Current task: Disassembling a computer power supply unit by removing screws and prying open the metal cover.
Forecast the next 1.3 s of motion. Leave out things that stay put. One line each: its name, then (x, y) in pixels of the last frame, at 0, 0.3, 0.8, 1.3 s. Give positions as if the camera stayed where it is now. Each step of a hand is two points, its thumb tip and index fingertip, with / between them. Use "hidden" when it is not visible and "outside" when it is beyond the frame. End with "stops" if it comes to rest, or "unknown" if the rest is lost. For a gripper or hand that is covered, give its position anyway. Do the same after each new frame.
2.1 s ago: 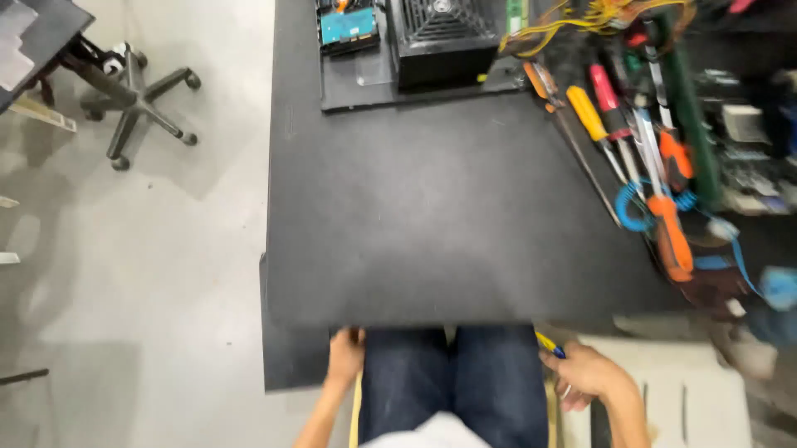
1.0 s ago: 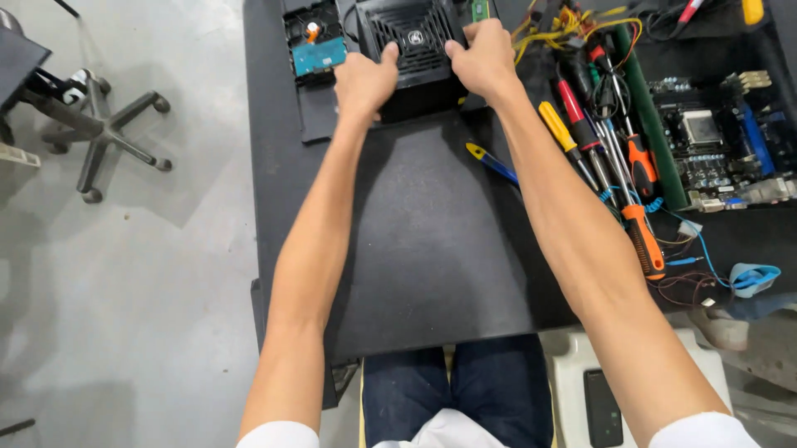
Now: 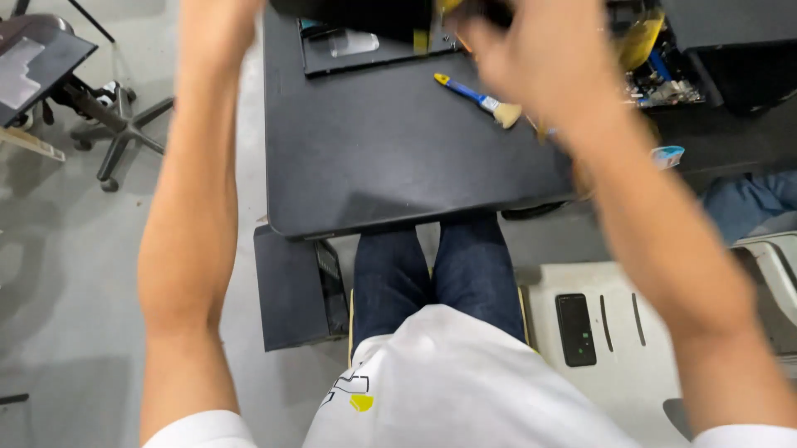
black power supply unit with cables: (361, 17) (395, 138) (397, 172) (416, 176)
left hand: (357, 26)/(326, 58) (370, 116)/(342, 142) (382, 134)/(369, 124) (393, 117)/(388, 106)

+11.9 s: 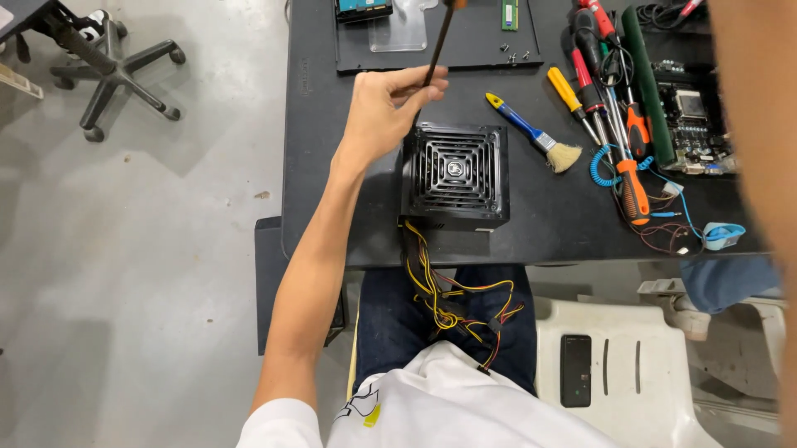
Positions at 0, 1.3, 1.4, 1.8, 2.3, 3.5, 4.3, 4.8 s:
long orange and black screwdriver: (437, 52) (452, 42) (458, 39) outside (618, 41) (476, 131) (430, 126) (420, 102)
left hand: (435, 90)/(444, 68) (419, 131)/(419, 123) (419, 129)/(418, 122) (370, 72)/(371, 76) (327, 126)/(347, 111) (414, 216)/(416, 193) (421, 205)/(415, 205) (424, 210)/(410, 210)

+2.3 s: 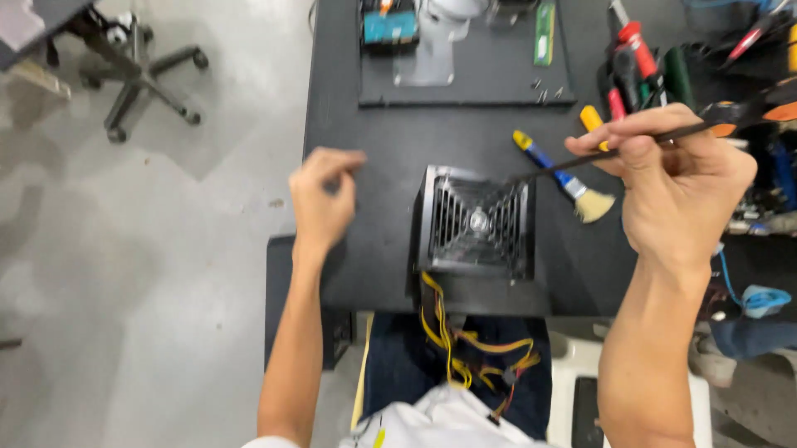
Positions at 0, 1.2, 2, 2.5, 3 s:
long orange and black screwdriver: (679, 132) (509, 221) (459, 215) (450, 206) (465, 244)
left hand: (345, 169)/(366, 156) (432, 276)/(435, 253) (439, 263)/(433, 262) (443, 268)/(427, 268) (435, 254)/(448, 258)
right hand: (617, 134)/(611, 127) (443, 256)/(446, 261) (470, 255)/(460, 245) (399, 193)/(439, 221) (500, 156)/(508, 193)

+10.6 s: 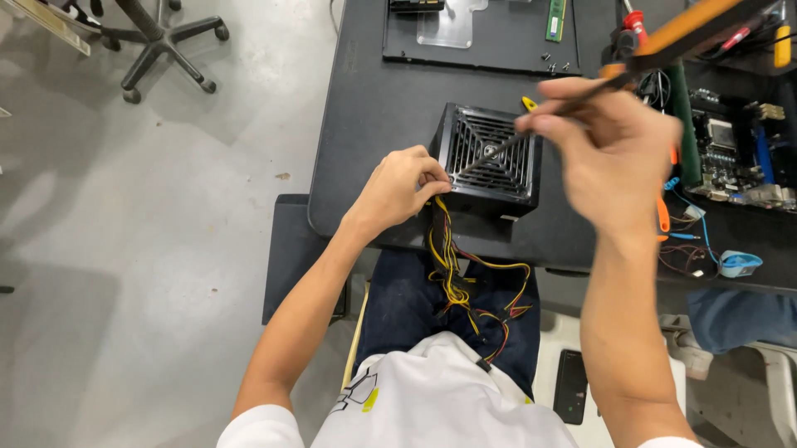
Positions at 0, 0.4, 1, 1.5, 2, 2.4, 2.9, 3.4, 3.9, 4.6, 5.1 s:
black power supply unit with cables: (489, 158) (489, 158) (489, 158) (492, 157) (495, 156) (495, 156) (502, 159) (504, 162) (508, 161) (495, 171) (495, 175)
long orange and black screwdriver: (616, 81) (742, 121) (581, 193) stops
left hand: (450, 181)/(444, 185) (395, 48)/(398, 53) (439, 142)/(432, 123) (461, 141)/(438, 121) (460, 141)/(437, 119) (456, 147)/(434, 122) (503, 197)/(474, 93) (516, 223)/(552, 117) (500, 213)/(536, 113) (488, 214)/(499, 137) (489, 222)/(514, 126)
right hand: (540, 113)/(546, 91) (700, 150)/(691, 140) (584, 200)/(589, 184) (554, 161)/(538, 140) (567, 157)/(541, 138) (564, 153)/(539, 132) (549, 163)/(575, 110) (542, 207)/(544, 165) (517, 220)/(540, 184) (498, 220)/(533, 185) (515, 232)/(545, 181)

